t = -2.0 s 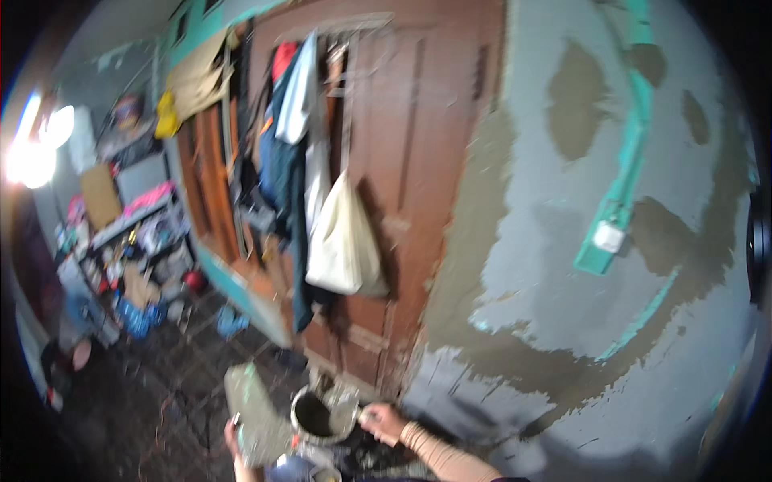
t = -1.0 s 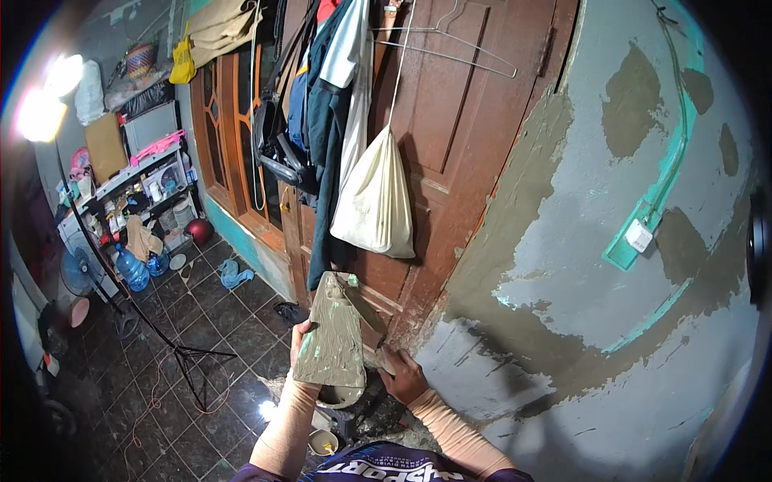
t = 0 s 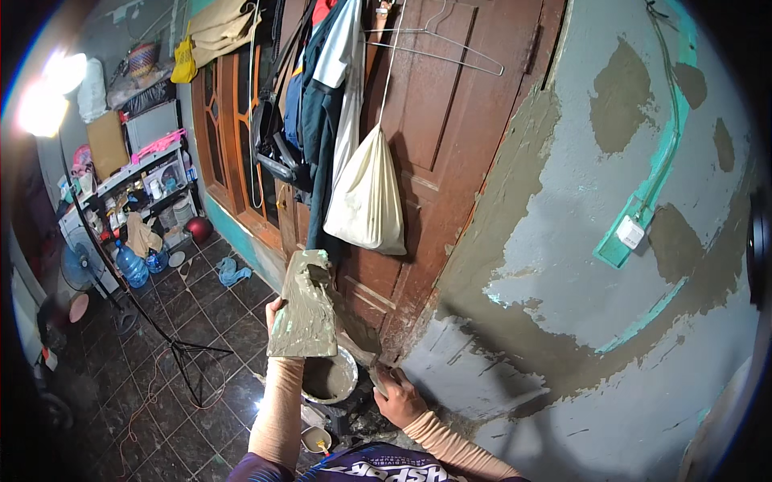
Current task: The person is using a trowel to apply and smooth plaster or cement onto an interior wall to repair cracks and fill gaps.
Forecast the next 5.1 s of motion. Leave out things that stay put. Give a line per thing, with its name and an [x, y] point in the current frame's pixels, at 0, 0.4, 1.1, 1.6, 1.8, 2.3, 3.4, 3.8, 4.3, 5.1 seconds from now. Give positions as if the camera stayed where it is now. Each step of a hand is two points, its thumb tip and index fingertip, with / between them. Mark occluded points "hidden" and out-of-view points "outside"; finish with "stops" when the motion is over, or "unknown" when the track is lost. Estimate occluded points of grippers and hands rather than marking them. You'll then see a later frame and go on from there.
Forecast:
rectangular plastering float: [305, 308] [307, 312] [329, 344] [340, 352] [340, 354] [341, 357] [334, 358] [312, 346] [318, 328] [322, 314]
pointed trowel with wooden handle: [363, 343] [392, 323] [384, 306] [383, 319] [387, 309] [386, 309] [380, 312] [376, 311] [360, 324] [364, 337]
left hand: [279, 300]/[300, 290] [280, 302]/[303, 295] [306, 328]/[332, 324] [317, 338]/[341, 335] [315, 341]/[341, 338] [317, 339]/[343, 338] [310, 343]/[336, 340] [288, 334]/[313, 326] [289, 318]/[314, 311] [298, 302]/[318, 294]
right hand: [376, 389]/[378, 365] [406, 379]/[412, 354] [414, 350]/[410, 332] [415, 361]/[411, 335] [423, 359]/[419, 335] [423, 360]/[420, 337] [412, 351]/[407, 328] [412, 370]/[405, 344] [359, 368]/[370, 348] [381, 393]/[381, 371]

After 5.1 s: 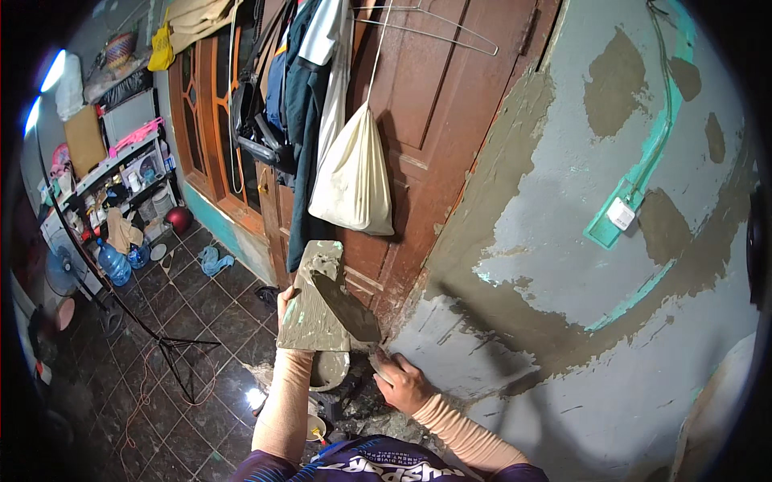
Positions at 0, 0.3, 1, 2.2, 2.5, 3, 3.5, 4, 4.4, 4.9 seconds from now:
rectangular plastering float: [314, 300] [303, 291] [389, 223] [521, 73] [520, 69] [519, 67] [522, 73] [518, 83] stops
pointed trowel with wooden handle: [358, 322] [371, 338] [518, 246] [606, 68] [598, 76] [580, 83] [580, 76] [580, 60] [584, 55] [590, 40]
left hand: [289, 289]/[308, 279] [275, 280]/[296, 271] [361, 191]/[397, 194] [503, 47]/[536, 65] [504, 43]/[536, 63] [504, 43]/[535, 65] [505, 47]/[533, 67] [495, 56]/[512, 66] [491, 60]/[503, 66] [491, 57]/[503, 63]
right hand: [379, 378]/[377, 356] [394, 395]/[393, 372] [502, 320]/[519, 297] [634, 125]/[628, 105] [630, 127]/[625, 115] [606, 124]/[602, 119] [605, 107]/[606, 107] [615, 84]/[611, 77] [617, 78]/[614, 72] [622, 61]/[621, 55]

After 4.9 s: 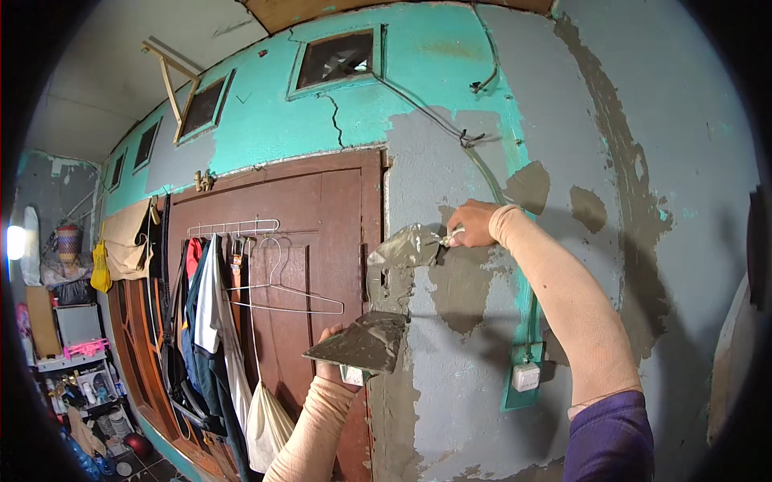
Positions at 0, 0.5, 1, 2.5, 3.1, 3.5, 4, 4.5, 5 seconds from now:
rectangular plastering float: [364, 341] [365, 339] [363, 338] [313, 408] [300, 427] [289, 429] [287, 431] stops
pointed trowel with wooden handle: [417, 246] [419, 249] [416, 269] [424, 295] [408, 288] [390, 293] [380, 292] [406, 293] [411, 292]
left hand: [332, 325]/[343, 327] [336, 324]/[345, 326] [335, 323]/[366, 321] [285, 388]/[301, 385] [273, 404]/[291, 402] [262, 406]/[279, 407] [262, 409]/[280, 409] [257, 412]/[282, 406] [249, 412]/[271, 405]
right hand: [453, 246]/[454, 234] [452, 266]/[454, 257] [438, 303]/[442, 299] [426, 344]/[433, 337] [408, 336]/[417, 329] [379, 339]/[392, 332] [361, 337]/[375, 325] [401, 339]/[412, 327] [417, 344]/[424, 340]

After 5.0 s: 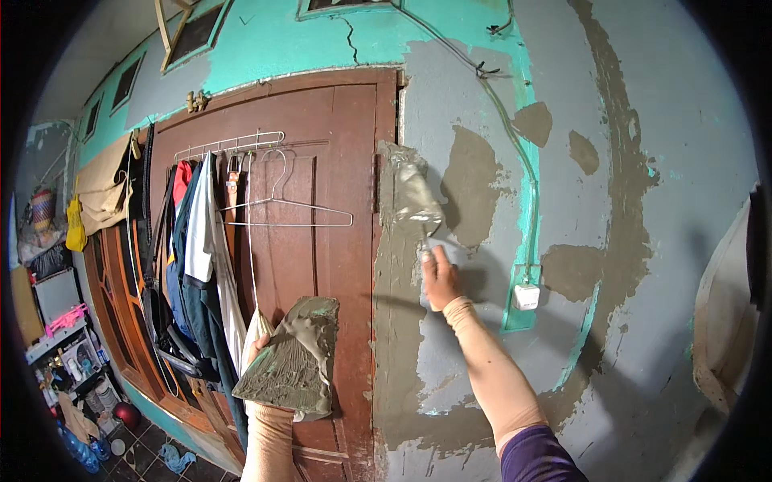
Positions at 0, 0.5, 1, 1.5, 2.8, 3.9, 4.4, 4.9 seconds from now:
rectangular plastering float: [296, 360] [302, 364] [321, 373] [328, 373] [328, 389] [312, 403] [310, 408] [330, 416]
pointed trowel with wooden handle: [420, 206] [431, 189] [435, 244] [426, 192] [434, 142] [437, 202] [416, 183] [411, 205]
left hand: [256, 340]/[281, 328] [267, 345]/[299, 333] [286, 355]/[316, 346] [293, 359]/[321, 347] [294, 373]/[314, 365] [272, 387]/[307, 377] [271, 393]/[306, 382] [294, 399]/[331, 388]
right hand: [426, 258]/[430, 256] [429, 237]/[435, 229] [473, 261]/[473, 250] [466, 185]/[462, 174] [465, 171]/[466, 159] [439, 247]/[447, 241] [421, 225]/[427, 218] [415, 249]/[423, 239]

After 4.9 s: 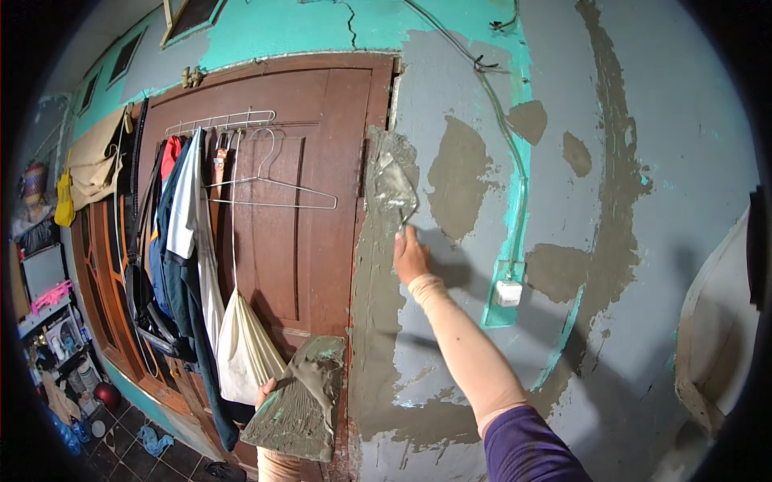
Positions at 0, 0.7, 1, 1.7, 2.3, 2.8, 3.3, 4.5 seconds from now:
rectangular plastering float: [303, 401] [309, 410] [312, 407] [323, 400] [342, 394] [326, 435] [314, 468] outside
pointed trowel with wooden handle: [397, 193] [399, 223] [409, 247] [411, 161] [440, 136] [428, 465] outside outside
left hand: [267, 382]/[305, 373] [274, 393]/[302, 383] [275, 390]/[307, 378] [289, 385]/[318, 372] [308, 377]/[334, 368] [292, 421]/[317, 411] [282, 455]/[301, 452] [215, 470]/[232, 471]
right hand: [398, 237]/[407, 228] [426, 262]/[432, 253] [443, 271]/[443, 257] [439, 192]/[441, 186] [443, 179]/[447, 178] outside outside outside

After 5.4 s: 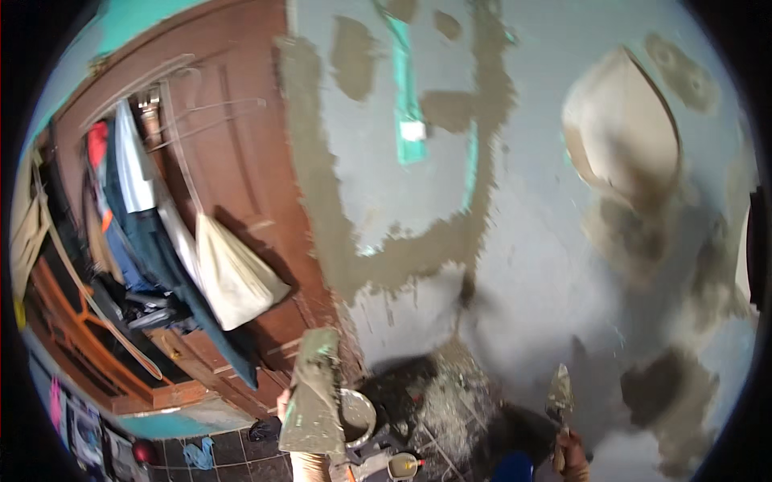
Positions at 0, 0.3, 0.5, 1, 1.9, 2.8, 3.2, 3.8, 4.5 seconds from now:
rectangular plastering float: [315, 393] [312, 409] [296, 420] [298, 433] [314, 463] outside outside outside outside
pointed trowel with wooden handle: [560, 404] [541, 389] [520, 386] [519, 384] [410, 420] [359, 420] [364, 426] stops
purple-gray plastic stool: [504, 442] [504, 442] [504, 442] [504, 442] [504, 442] [504, 442] [504, 442] [503, 448] [456, 405]
left hand: [281, 392]/[298, 382] [280, 409]/[302, 390] [264, 424]/[274, 407] [267, 441]/[276, 422] [284, 469]/[297, 456] outside outside outside outside
right hand: [559, 440]/[555, 432] [546, 424]/[541, 420] [526, 423]/[522, 415] [521, 422]/[519, 417] [422, 447]/[425, 443] [355, 431]/[360, 431] [467, 457]/[465, 458] [521, 461]/[517, 462] [476, 420]/[477, 423]

